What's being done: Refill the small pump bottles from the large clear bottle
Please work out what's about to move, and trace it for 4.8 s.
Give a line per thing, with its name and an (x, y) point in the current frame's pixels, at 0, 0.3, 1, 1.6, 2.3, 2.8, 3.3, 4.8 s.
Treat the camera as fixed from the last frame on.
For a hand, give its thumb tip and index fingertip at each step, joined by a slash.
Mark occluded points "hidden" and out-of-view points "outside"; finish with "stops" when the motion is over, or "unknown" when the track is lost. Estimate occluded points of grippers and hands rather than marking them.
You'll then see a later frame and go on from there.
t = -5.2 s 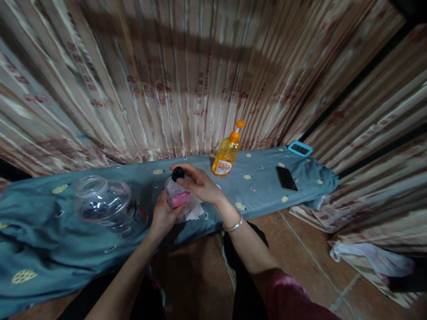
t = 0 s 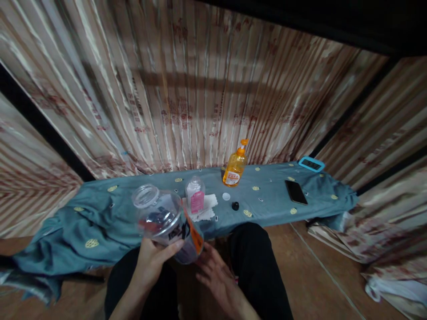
large clear bottle with silver and orange label: (169, 226) (214, 231) (236, 207) (231, 210) (235, 214) (231, 217) (235, 219) (236, 214)
right hand: (216, 263)/(202, 247) (248, 255)/(221, 247) (255, 219)/(243, 215) (250, 223)/(246, 218) (254, 226)/(249, 223) (255, 234)/(247, 229) (260, 246)/(251, 235) (266, 243)/(256, 235)

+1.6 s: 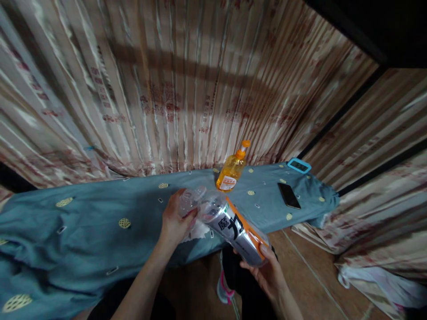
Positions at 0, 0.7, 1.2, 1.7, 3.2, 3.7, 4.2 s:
large clear bottle with silver and orange label: (232, 226) (237, 231) (236, 240) (240, 241) (245, 239) stops
right hand: (256, 244)/(248, 235) (262, 248)/(252, 240) (273, 269)/(255, 254) (276, 280)/(260, 261) (296, 291)/(270, 266) (297, 285)/(271, 268) (297, 284)/(270, 263)

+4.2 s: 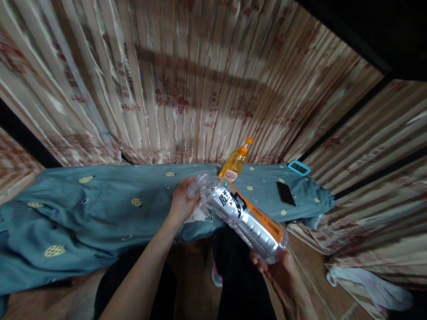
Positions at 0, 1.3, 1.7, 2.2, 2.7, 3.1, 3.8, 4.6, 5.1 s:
right hand: (280, 250)/(261, 240) (282, 247)/(266, 237) (280, 250)/(263, 241) (274, 253)/(258, 244) (274, 257)/(261, 243) (277, 255)/(265, 248) (282, 256)/(263, 247) (280, 256)/(265, 250) (281, 258)/(264, 246)

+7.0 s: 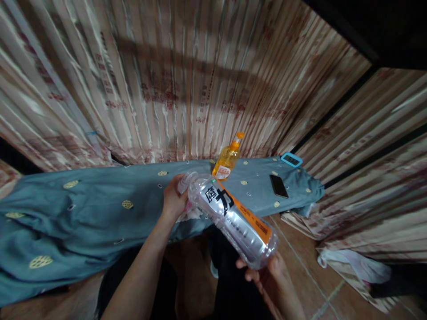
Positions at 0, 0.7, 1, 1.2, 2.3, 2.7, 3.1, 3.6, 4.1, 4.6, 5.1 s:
right hand: (267, 254)/(251, 243) (266, 255)/(252, 243) (264, 252)/(252, 241) (264, 251)/(252, 240) (258, 247)/(248, 237) (263, 250)/(251, 240) (260, 245)/(249, 238) (263, 243)/(251, 238) (260, 246)/(248, 237) stops

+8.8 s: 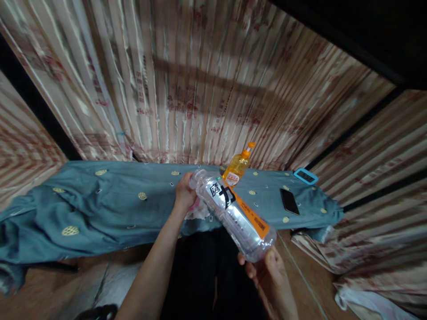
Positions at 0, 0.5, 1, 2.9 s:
right hand: (266, 245)/(252, 244) (266, 246)/(252, 243) (267, 245)/(252, 238) (261, 241)/(251, 234)

